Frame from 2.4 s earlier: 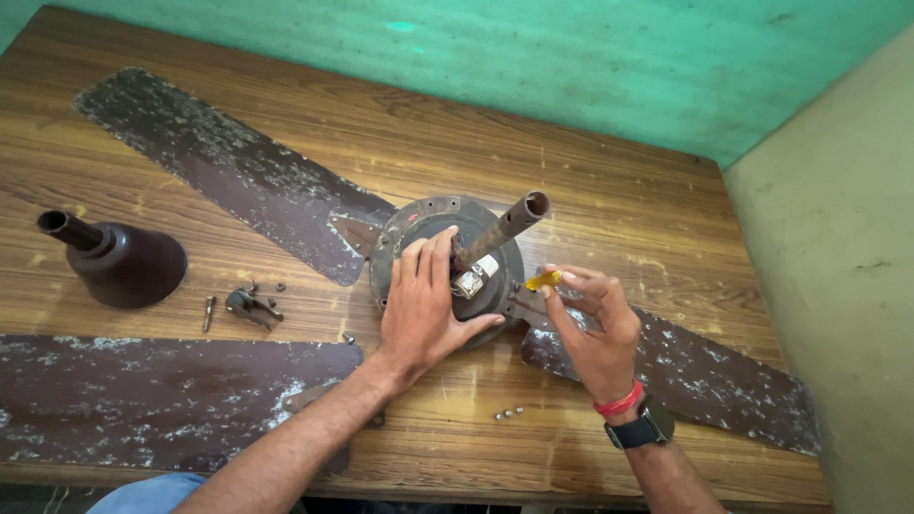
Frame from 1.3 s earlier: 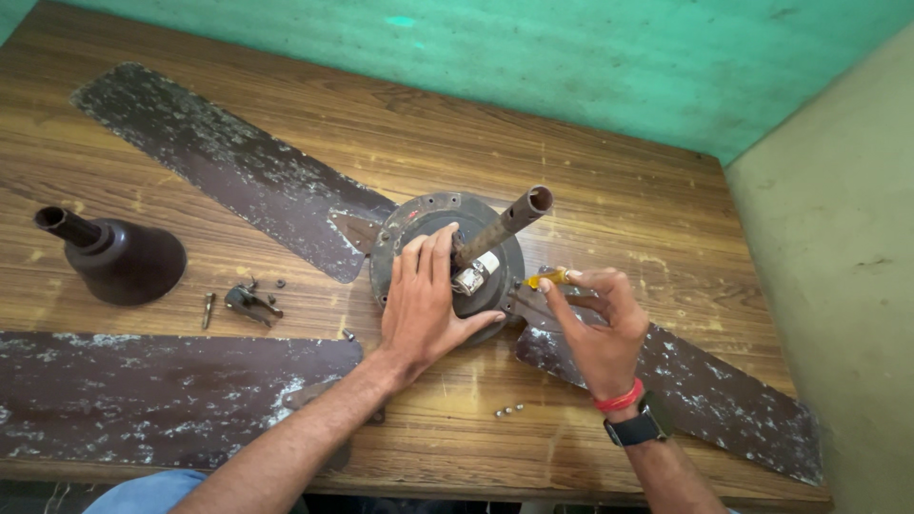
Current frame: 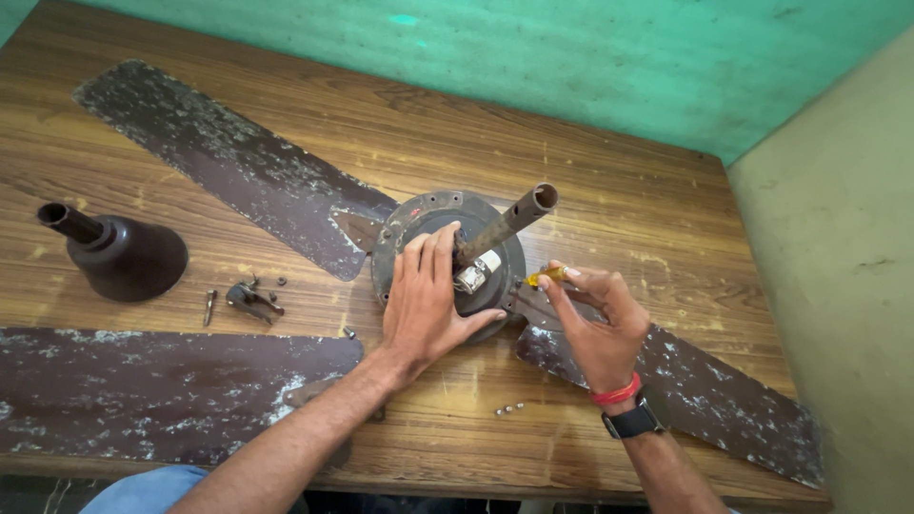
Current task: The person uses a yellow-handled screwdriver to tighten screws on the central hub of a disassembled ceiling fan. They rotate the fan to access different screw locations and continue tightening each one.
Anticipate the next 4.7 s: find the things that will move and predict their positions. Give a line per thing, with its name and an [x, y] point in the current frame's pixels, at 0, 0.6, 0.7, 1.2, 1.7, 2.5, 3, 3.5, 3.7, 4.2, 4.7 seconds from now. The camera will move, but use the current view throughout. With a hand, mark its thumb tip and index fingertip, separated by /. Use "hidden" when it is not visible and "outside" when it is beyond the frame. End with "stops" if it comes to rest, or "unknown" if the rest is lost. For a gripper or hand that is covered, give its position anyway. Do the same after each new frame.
chipped brown fan blade: [674, 384] [674, 384] [691, 389] [690, 383] [695, 371] [713, 391] [765, 448] [777, 459] [773, 437] [773, 368] [771, 348]
right hand: [549, 283]/[569, 277] [534, 307]/[542, 289] [515, 324]/[534, 284] [517, 324]/[534, 283] [520, 325]/[531, 284] [518, 323]/[532, 280] [521, 326]/[535, 285] stops

